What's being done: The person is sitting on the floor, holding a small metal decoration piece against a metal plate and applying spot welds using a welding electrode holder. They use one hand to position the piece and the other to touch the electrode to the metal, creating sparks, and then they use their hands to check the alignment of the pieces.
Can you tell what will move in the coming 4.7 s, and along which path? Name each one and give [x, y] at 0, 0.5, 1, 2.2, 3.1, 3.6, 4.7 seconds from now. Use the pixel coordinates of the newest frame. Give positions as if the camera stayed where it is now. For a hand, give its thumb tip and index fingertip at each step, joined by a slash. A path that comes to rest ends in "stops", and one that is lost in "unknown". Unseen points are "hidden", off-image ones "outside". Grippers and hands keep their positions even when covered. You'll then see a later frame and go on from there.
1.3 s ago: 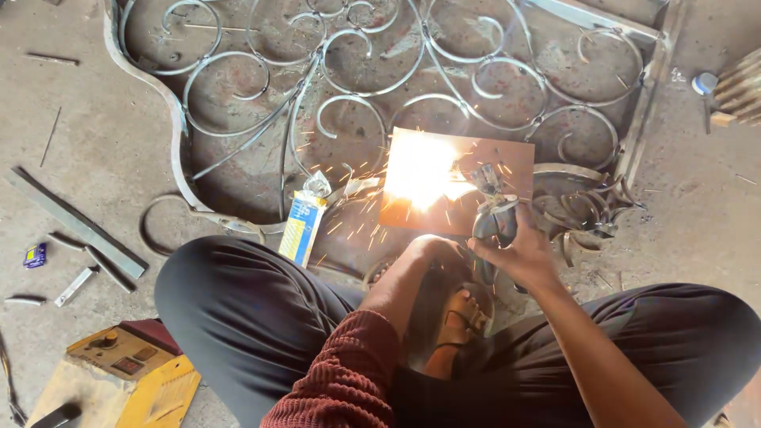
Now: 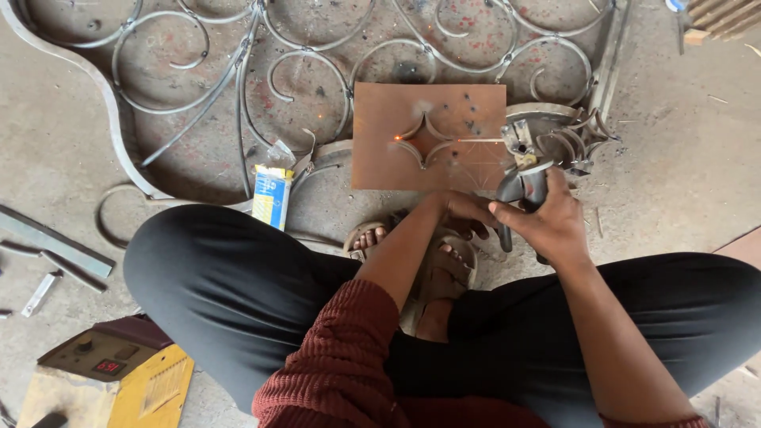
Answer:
welding electrode holder with rod: [527, 176] [518, 179] [521, 188] [539, 166] [520, 201] [513, 206] [504, 204]
left hand: [497, 225]/[507, 218] [500, 222]/[508, 220] [489, 228]/[498, 218] [497, 204]/[498, 213] [527, 298]/[529, 256] [517, 292]/[517, 264] [511, 289]/[511, 247]
right hand: [494, 209]/[535, 175] [486, 212]/[526, 179] [485, 214]/[526, 193] [501, 193]/[539, 169] [497, 244]/[525, 192] [488, 246]/[515, 200] [487, 239]/[503, 197]

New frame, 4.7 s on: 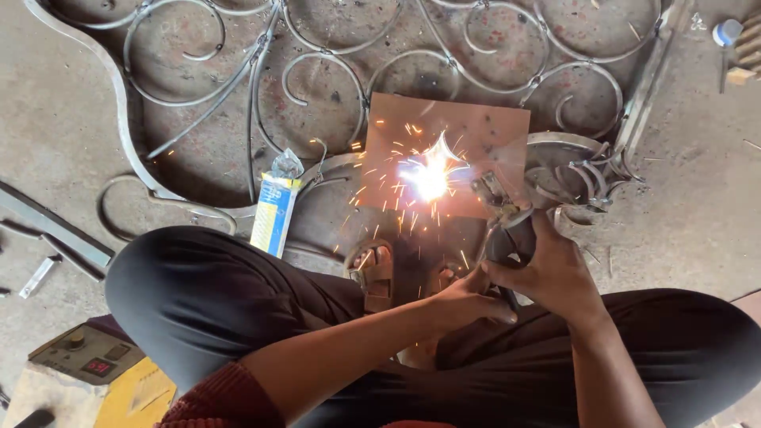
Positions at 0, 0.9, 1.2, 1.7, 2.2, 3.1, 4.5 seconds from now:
welding electrode holder with rod: [511, 228] [510, 202] [504, 195] [501, 198] [500, 199] [635, 215] [583, 286]
left hand: [510, 315]/[514, 270] [505, 277]/[497, 240] [503, 270]/[495, 235] [500, 271]/[493, 233] [500, 272]/[492, 235] [534, 320]/[535, 299] [448, 343]/[455, 325]
right hand: [490, 265]/[511, 221] [473, 236]/[514, 195] [471, 233]/[515, 196] [468, 230]/[507, 201] [470, 232]/[514, 194] [617, 219]/[644, 214] [490, 200]/[495, 184]

